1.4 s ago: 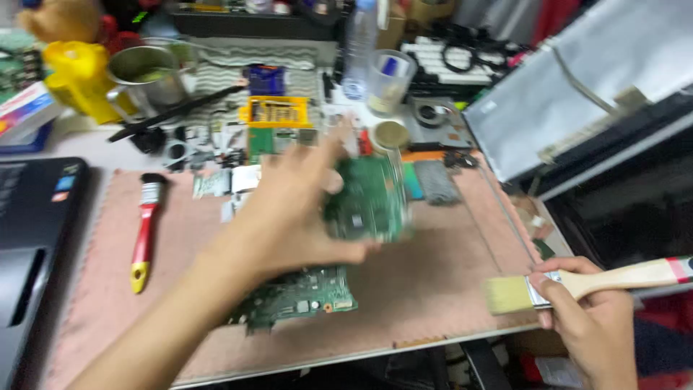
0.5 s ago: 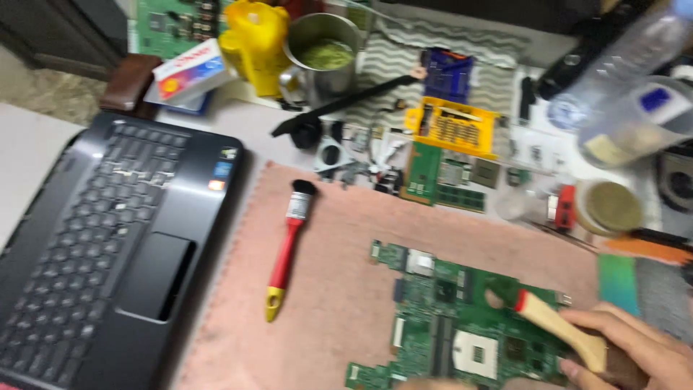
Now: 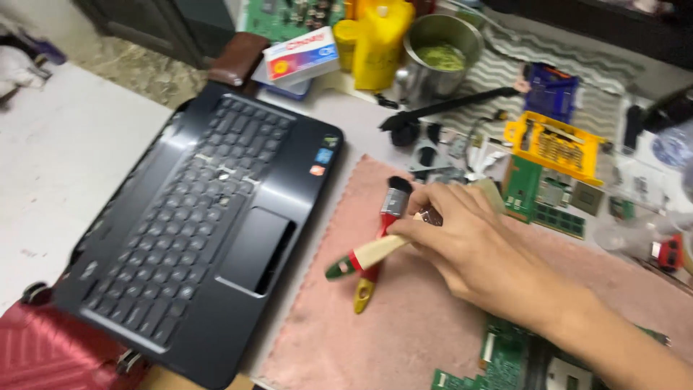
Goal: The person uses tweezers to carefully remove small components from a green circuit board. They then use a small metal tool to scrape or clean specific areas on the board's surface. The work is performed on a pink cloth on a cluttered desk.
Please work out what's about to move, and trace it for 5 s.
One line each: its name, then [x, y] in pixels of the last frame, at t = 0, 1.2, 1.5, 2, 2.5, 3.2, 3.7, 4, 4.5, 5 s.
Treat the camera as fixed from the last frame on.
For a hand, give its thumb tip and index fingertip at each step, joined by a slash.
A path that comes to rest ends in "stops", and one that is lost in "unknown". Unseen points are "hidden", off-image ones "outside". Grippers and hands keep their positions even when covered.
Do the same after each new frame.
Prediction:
wide paintbrush with pale wooden handle: [406, 236] [362, 225] stops
metal tweezers: [663, 275] [663, 275] [663, 275] [663, 275] [663, 275] [663, 275] [678, 283] [645, 267] outside [679, 313]
right hand: [415, 241]/[390, 232] [592, 363]/[571, 346] outside [619, 369]/[615, 355] [583, 371]/[567, 358] outside/[581, 382] outside [669, 288]/[672, 269] outside [688, 329]/[691, 305]

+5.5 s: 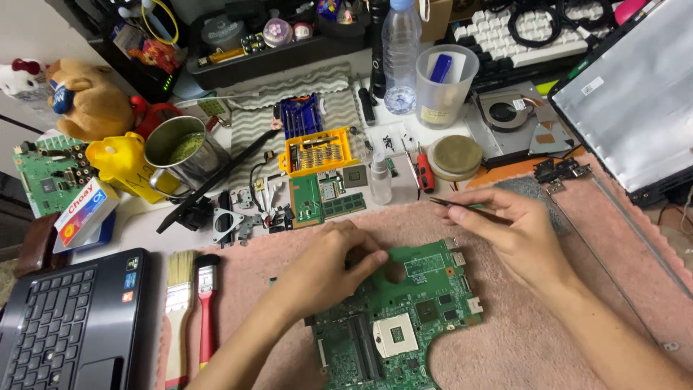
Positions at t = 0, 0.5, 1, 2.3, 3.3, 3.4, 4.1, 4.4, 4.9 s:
green laptop motherboard: [379, 320] [369, 323] [372, 360] [356, 363] [359, 370] [349, 372] [345, 355] [344, 346] [330, 316]
metal tweezers: [471, 210] [485, 201] [454, 223] [408, 267] [402, 257] [401, 256] [388, 267] [361, 270] [370, 281]
left hand: [385, 255]/[389, 269] [324, 266]/[340, 288] [297, 347]/[317, 340] [367, 383]/[373, 377] outside/[365, 359] outside/[362, 360] [321, 386]/[300, 359] [291, 311]/[286, 273] [295, 306]/[292, 273]
right hand: [455, 220]/[449, 200] [477, 209]/[475, 196] [442, 238]/[440, 220] [393, 282]/[387, 273] [391, 274]/[383, 255] [391, 274]/[383, 256] [366, 284]/[360, 274] [348, 279]/[341, 267] [359, 281]/[350, 274]

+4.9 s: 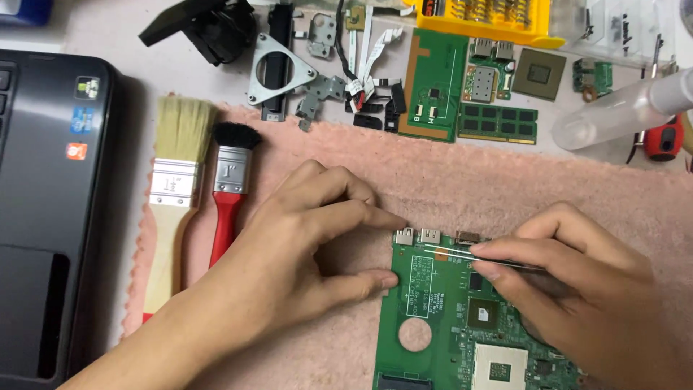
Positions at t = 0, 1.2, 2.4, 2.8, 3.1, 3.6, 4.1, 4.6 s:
green laptop motherboard: [471, 341] [462, 326] [462, 327] [463, 328] [462, 331] [459, 336] [467, 347] [467, 347]
metal tweezers: [484, 258] [483, 260] [479, 259] [498, 255] [513, 270] [508, 264] [499, 270] [502, 269]
right hand: [487, 264]/[475, 248] [488, 263]/[477, 251] [483, 264]/[473, 248] [502, 262]/[493, 249] [527, 292]/[521, 254] [479, 263]/[476, 256] [465, 269]/[462, 264] [470, 266]/[463, 262]

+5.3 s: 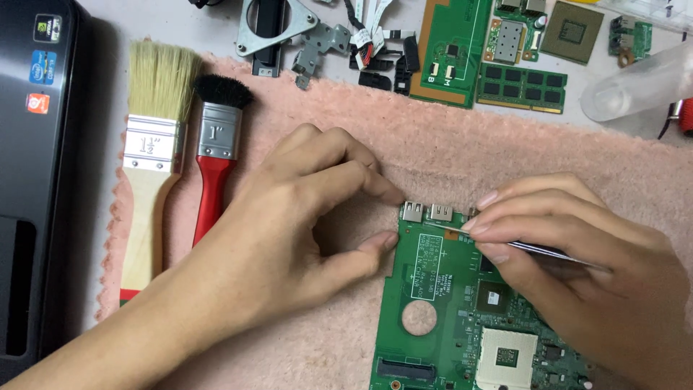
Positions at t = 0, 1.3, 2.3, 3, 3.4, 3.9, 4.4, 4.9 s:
metal tweezers: [516, 245] [509, 252] [500, 259] [499, 257] [526, 252] [577, 243] [599, 252] [601, 239]
left hand: [393, 243]/[395, 207] [404, 220]/[407, 191] [402, 221]/[406, 189] [402, 220]/[409, 189] [409, 236]/[413, 197] [438, 221]/[430, 210] [435, 225]/[424, 217] [417, 227]/[406, 215]
right hand: [481, 240]/[470, 237] [489, 248]/[476, 237] [490, 266]/[472, 246] [494, 265]/[474, 248] [504, 246]/[491, 234] [533, 228]/[528, 228] [557, 234]/[550, 228] [566, 221]/[560, 220]

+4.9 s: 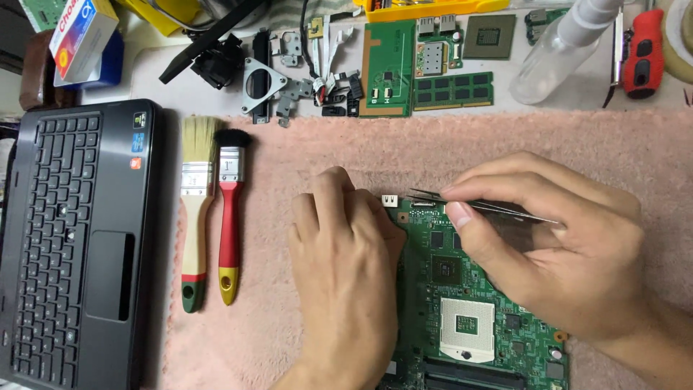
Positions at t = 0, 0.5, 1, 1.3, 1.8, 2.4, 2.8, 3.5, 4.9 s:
metal tweezers: [485, 207] [472, 224] [440, 236] [440, 244] [451, 230] [459, 228] [421, 219] [456, 228] [429, 224]
left hand: [380, 222]/[366, 212] [363, 232]/[353, 221] [368, 230]/[366, 222] [366, 233]/[365, 219] [358, 225]/[347, 208] stops
right hand: [454, 196]/[451, 196] [428, 223]/[431, 209] [429, 255]/[407, 232] [432, 263]/[401, 235] [442, 259]/[404, 209] [443, 254]/[421, 222] [422, 245]/[404, 218] [441, 258]/[417, 220] [423, 248]/[395, 213]

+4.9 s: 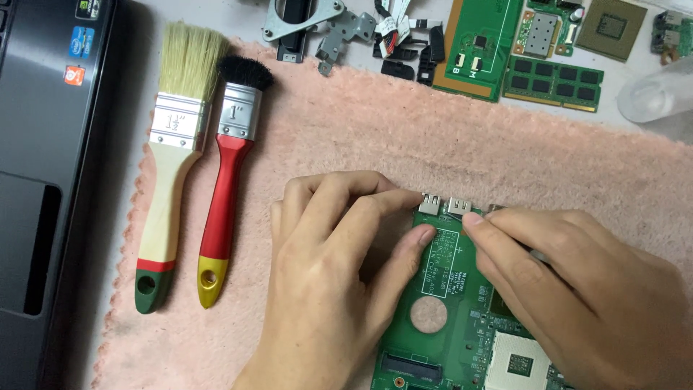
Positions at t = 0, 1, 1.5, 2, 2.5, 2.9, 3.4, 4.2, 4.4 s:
green laptop motherboard: [487, 331] [485, 336] [491, 341] [489, 338] [488, 337] [490, 336] [487, 334] [488, 302] [479, 276]
metal tweezers: [509, 241] [493, 256] [510, 264] [512, 262] [514, 260] [505, 253] [471, 240] outside outside
left hand: [428, 229]/[419, 200] [429, 231]/[419, 203] [433, 231]/[423, 205] [434, 230]/[424, 205] [435, 229]/[424, 206] [435, 229]/[424, 204] [436, 230]/[424, 204] [435, 242]/[424, 234] [418, 212]/[396, 206]
right hand: [487, 265]/[467, 219] [474, 256]/[476, 238] [474, 240]/[472, 237] [475, 235]/[474, 235] [483, 230]/[478, 235] [485, 237]/[472, 237] [487, 258]/[478, 242] [648, 244]/[679, 213] [666, 44]/[646, 51]

